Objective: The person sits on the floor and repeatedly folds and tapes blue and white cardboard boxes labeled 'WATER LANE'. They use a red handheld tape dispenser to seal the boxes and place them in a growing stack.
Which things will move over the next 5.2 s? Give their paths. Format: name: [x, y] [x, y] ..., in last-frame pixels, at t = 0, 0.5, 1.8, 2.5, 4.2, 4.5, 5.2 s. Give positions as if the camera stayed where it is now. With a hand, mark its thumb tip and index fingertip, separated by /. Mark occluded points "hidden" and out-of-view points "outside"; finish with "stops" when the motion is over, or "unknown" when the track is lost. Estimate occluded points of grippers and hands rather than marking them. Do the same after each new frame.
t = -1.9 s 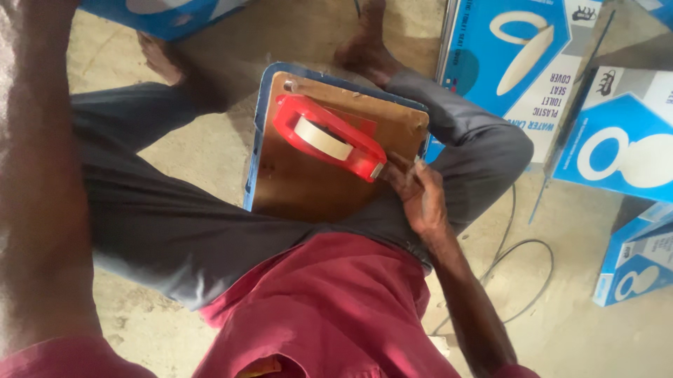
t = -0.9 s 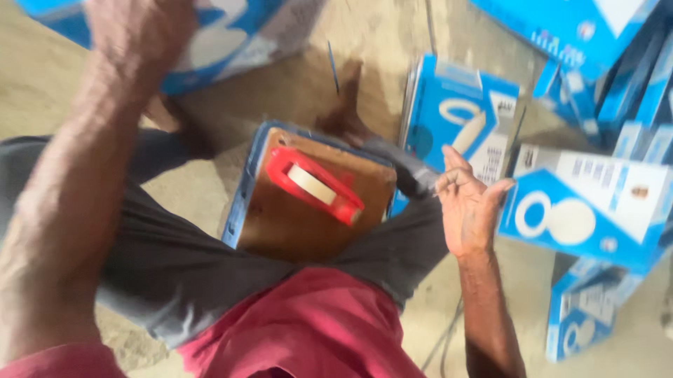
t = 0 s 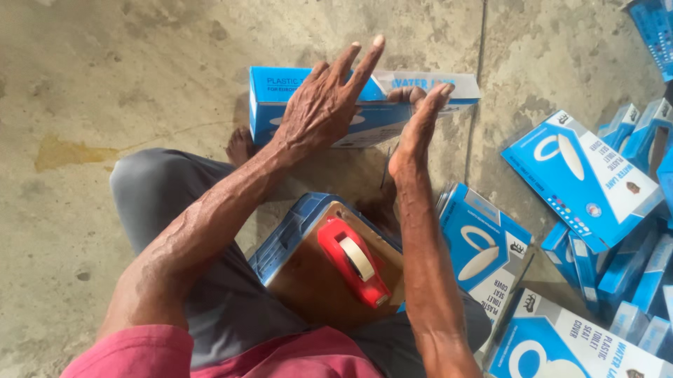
blue and white WATER LANE cardboard box: [357, 105] [359, 101] [369, 103] [364, 113] hidden hidden [345, 112]
left hand: [354, 106]/[374, 45] [348, 100]/[395, 69] [361, 105]/[399, 78] [393, 116]/[428, 67] unknown
right hand: [451, 90]/[421, 79] [430, 102]/[429, 93] [389, 110]/[421, 60] [399, 98]/[434, 58] [421, 288]/[397, 304] [382, 288]/[384, 301] [503, 296]/[476, 265]

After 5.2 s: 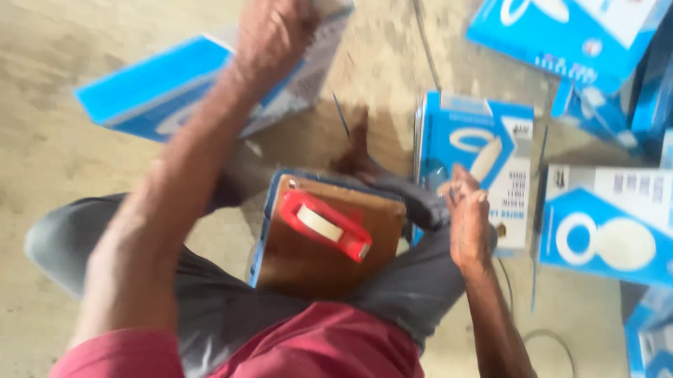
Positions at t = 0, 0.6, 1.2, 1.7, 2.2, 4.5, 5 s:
blue and white WATER LANE cardboard box: [226, 84] [242, 71] [238, 63] [238, 61] [242, 76] hidden hidden
left hand: [310, 14]/[308, 7] outside [308, 0]/outside outside [316, 15]/outside unknown
right hand: [486, 193]/[455, 173] outside outside/[382, 12] [401, 4]/[363, 26] [348, 33]/[349, 30] [425, 215]/[396, 242] [378, 236]/[385, 242]

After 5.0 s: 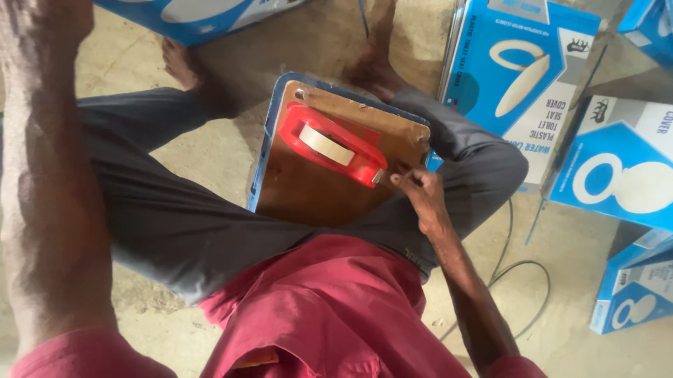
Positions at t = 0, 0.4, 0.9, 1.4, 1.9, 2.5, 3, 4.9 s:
right hand: [393, 180]/[400, 188] [415, 167]/[421, 166] [526, 154]/[487, 87] outside outside outside outside unknown

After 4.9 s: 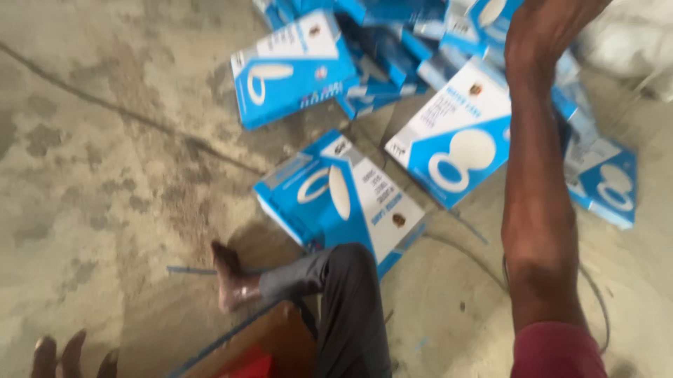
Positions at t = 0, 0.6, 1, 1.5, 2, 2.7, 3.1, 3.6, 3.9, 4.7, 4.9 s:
blue and white WATER LANE cardboard box: [342, 202] [342, 202] [326, 178] [340, 181] [357, 165] outside outside outside outside outside outside
left hand: [115, 319]/[90, 306] outside/[30, 376] [80, 363]/[58, 355] [92, 359]/[72, 345] [139, 307]/[118, 281] outside outside outside outside outside outside

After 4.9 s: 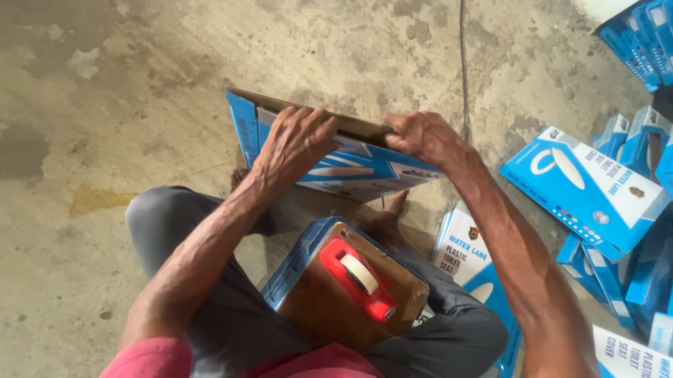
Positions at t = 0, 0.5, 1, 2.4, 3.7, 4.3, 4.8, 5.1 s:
blue and white WATER LANE cardboard box: [339, 152] [336, 161] [352, 169] [351, 162] [354, 169] [357, 165] [359, 160] [352, 162]
left hand: [333, 146]/[327, 130] [342, 159]/[335, 161] [334, 175]/[327, 170] [334, 179]/[318, 174] [266, 121]/[252, 121] [282, 130]/[266, 133] [281, 124]/[275, 112] [272, 125]/[272, 110]
right hand: [390, 139]/[387, 129] [384, 137]/[380, 143] [414, 139]/[420, 147] [439, 181]/[435, 173] [469, 183]/[449, 177] [445, 181]/[454, 177] [427, 174]/[454, 161] [378, 181]/[401, 147]

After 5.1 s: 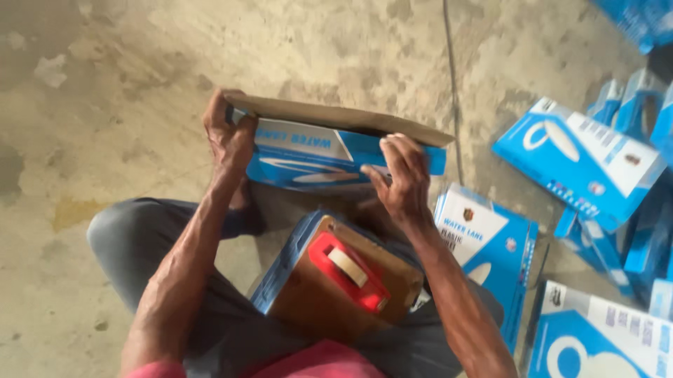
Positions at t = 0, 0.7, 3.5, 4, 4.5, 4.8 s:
blue and white WATER LANE cardboard box: [331, 145] [346, 147] hidden hidden [323, 135] [330, 131]
left hand: [246, 111]/[244, 94] [323, 165]/[336, 123] unknown
right hand: [361, 164]/[381, 126] [374, 149]/[376, 129] [395, 294]/[398, 306] [393, 291]/[396, 303] [474, 307]/[457, 306] [459, 184]/[405, 172]

